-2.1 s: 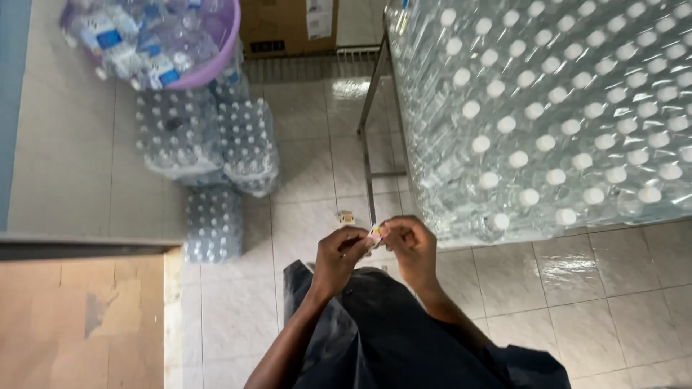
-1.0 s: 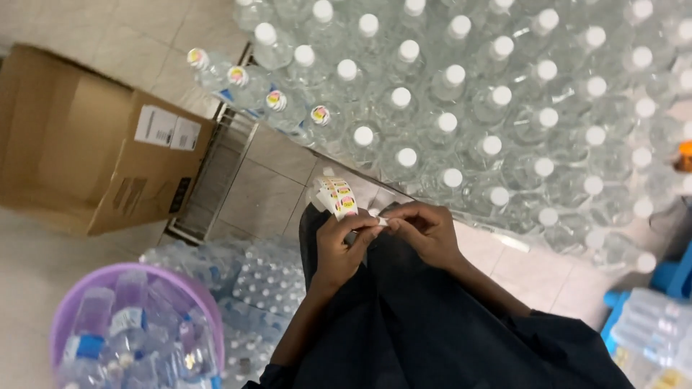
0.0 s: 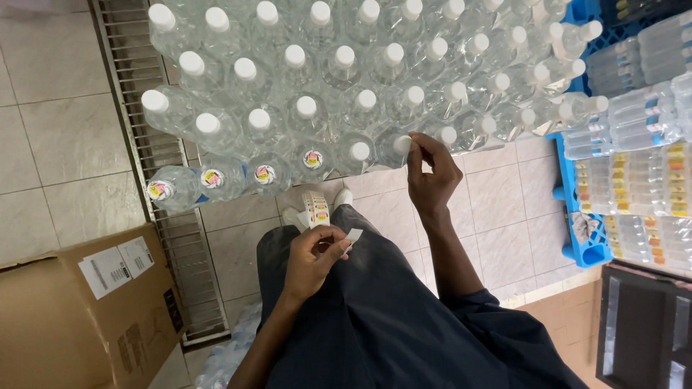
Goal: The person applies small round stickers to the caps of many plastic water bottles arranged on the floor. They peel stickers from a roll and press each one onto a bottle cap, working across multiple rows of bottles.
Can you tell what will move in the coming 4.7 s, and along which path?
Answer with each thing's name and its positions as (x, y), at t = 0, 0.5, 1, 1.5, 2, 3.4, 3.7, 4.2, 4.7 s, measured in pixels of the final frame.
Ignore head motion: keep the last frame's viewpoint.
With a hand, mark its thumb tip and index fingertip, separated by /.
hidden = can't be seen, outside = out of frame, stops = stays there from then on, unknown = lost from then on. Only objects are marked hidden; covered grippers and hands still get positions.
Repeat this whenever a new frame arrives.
strip of round stickers: (318, 212) (319, 210) (321, 202) (340, 190) (347, 189) (307, 189) (308, 190) (315, 185) (348, 178)
round yellow and pink sticker: hidden hidden hidden (370, 214) (379, 201) (359, 152) stops
left hand: (350, 241)/(345, 238) (348, 238)/(345, 235) (348, 222)/(343, 218) (370, 215)/(361, 185) (377, 203)/(371, 192) (326, 216)/(315, 217) (330, 216)/(319, 217) (344, 207)/(330, 211) (383, 215)/(376, 189)
right hand: (416, 141)/(415, 139) (408, 149)/(406, 143) (398, 158)/(396, 162) (378, 201)/(378, 196) (384, 202)/(381, 191) (360, 147)/(364, 151) (359, 148)/(367, 147) (386, 152)/(378, 147) (391, 206)/(390, 194)

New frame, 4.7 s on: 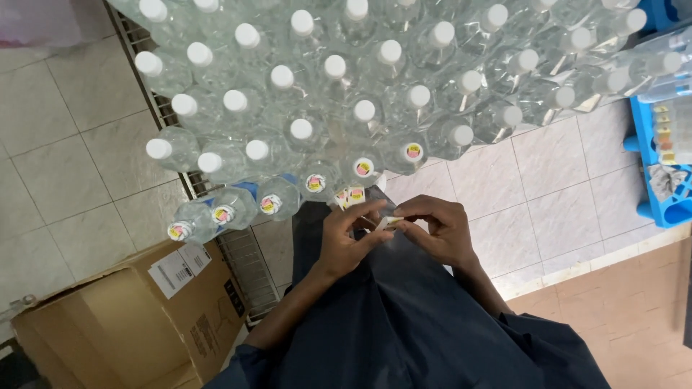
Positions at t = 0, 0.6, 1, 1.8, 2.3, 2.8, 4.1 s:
strip of round stickers: (351, 198) (419, 190) (416, 192) (400, 189) (418, 185) (454, 173) (449, 164)
round yellow and pink sticker: (391, 224) (454, 202) (467, 139) (460, 129) (464, 134) stops
round yellow and pink sticker: hidden hidden hidden hidden hidden (490, 193) (511, 115)
left hand: (393, 232)/(384, 204) (451, 209)/(443, 210) (451, 208)/(440, 210) (427, 219)/(420, 218) (445, 210)/(437, 214) (491, 197)/(486, 185) (483, 185)/(474, 184)
right hand: (398, 224)/(396, 211) (466, 199)/(463, 193) (471, 142)/(473, 140) (460, 120)/(466, 115) (451, 216)/(454, 192) (497, 197)/(496, 183) (511, 113)/(521, 104)

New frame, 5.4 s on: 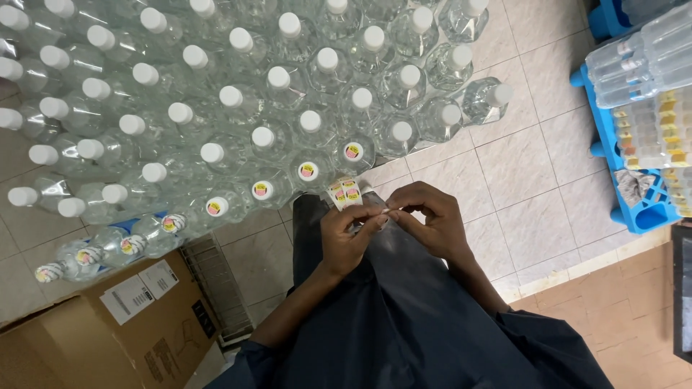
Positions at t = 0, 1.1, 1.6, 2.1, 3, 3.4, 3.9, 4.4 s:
strip of round stickers: (347, 194) (334, 197) (324, 201) (344, 187) (378, 183) (373, 181) (375, 178) (393, 171)
round yellow and pink sticker: (387, 211) (397, 129) stops
round yellow and pink sticker: hidden hidden hidden (386, 214) (447, 116) stops
left hand: (386, 214)/(381, 206) (368, 218)/(364, 218) (353, 227)/(349, 227) (378, 217)/(371, 212) (416, 201)/(407, 203) (408, 197)/(400, 200) (410, 193)/(401, 199) (431, 192)/(426, 180)
right hand: (390, 213)/(391, 203) (392, 131)/(400, 127) (410, 121)/(406, 108) (384, 221)/(386, 210) (449, 117)/(452, 117) (446, 114)/(468, 88) (477, 113)/(474, 101) (442, 189)/(439, 178)

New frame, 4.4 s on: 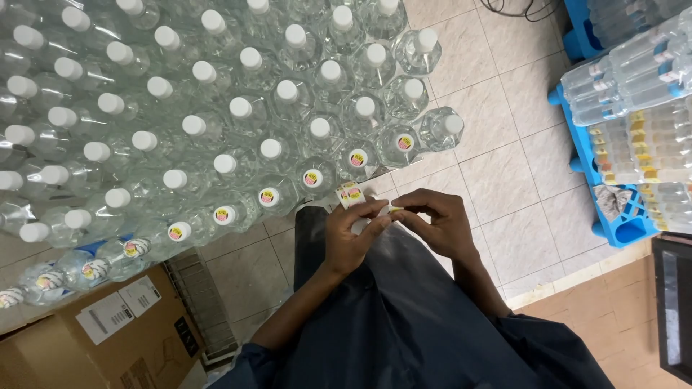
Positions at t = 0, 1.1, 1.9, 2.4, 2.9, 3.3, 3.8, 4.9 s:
strip of round stickers: (351, 196) (347, 197) (346, 195) (346, 198) (330, 205) (315, 205) (308, 207) (267, 231)
round yellow and pink sticker: (396, 209) (449, 126) stops
round yellow and pink sticker: hidden hidden hidden (391, 205) (380, 133) (356, 105) (363, 99) (369, 106)
left hand: (388, 216)/(384, 205) (379, 214)/(374, 215) (380, 208)/(375, 213) (387, 212)/(378, 203) (367, 216)/(363, 218) (348, 218)/(346, 221) (341, 222)/(339, 223) (295, 255)/(293, 253)
right hand: (397, 214)/(395, 203) (445, 125)/(453, 122) (466, 129)/(472, 120) (391, 211)/(388, 200) (375, 139)/(378, 136) (355, 113)/(354, 104) (358, 103)/(365, 100) (361, 100)/(370, 102)

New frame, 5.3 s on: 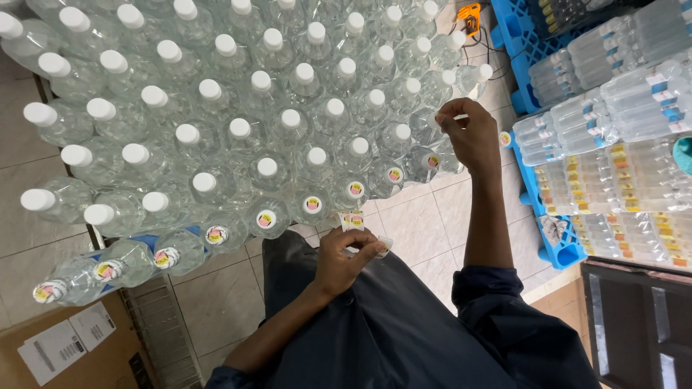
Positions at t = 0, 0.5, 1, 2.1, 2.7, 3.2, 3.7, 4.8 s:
strip of round stickers: (354, 221) (375, 213) (401, 187) (410, 188) (406, 187) (409, 181) (418, 181) (410, 184)
round yellow and pink sticker: hidden hidden (433, 199) (481, 104) stops
round yellow and pink sticker: hidden hidden hidden hidden hidden hidden (447, 186) (485, 68)
left hand: (385, 243)/(377, 244) (407, 232)/(400, 236) (431, 202)/(419, 206) (443, 199)/(433, 200) (440, 199)/(431, 200) (442, 187)/(433, 192) (444, 191)/(440, 190) (444, 194)/(433, 201)
right hand: (441, 116)/(441, 114) (446, 105)/(439, 114) (443, 204)/(437, 193) (485, 105)/(484, 102) (476, 99)/(483, 81) (473, 161)/(474, 138) (459, 186)/(454, 180) (485, 71)/(489, 67)

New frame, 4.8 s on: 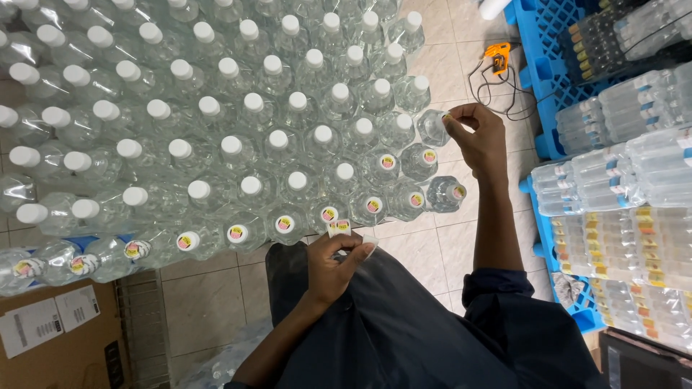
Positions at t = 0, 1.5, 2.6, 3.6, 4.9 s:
strip of round stickers: (339, 228) (302, 242) (286, 233) (269, 234) (251, 236)
round yellow and pink sticker: hidden (351, 247) (339, 171) (320, 172) hidden
round yellow and pink sticker: hidden hidden hidden (303, 253) (293, 180)
left hand: (372, 244)/(363, 249) (349, 249)/(339, 240) (319, 251)/(312, 255) (303, 244)/(300, 254) (282, 246)/(281, 250)
right hand: (445, 120)/(451, 116) (354, 251)/(347, 242) (343, 171)/(351, 171) (305, 260)/(303, 232) (296, 181)/(298, 178)

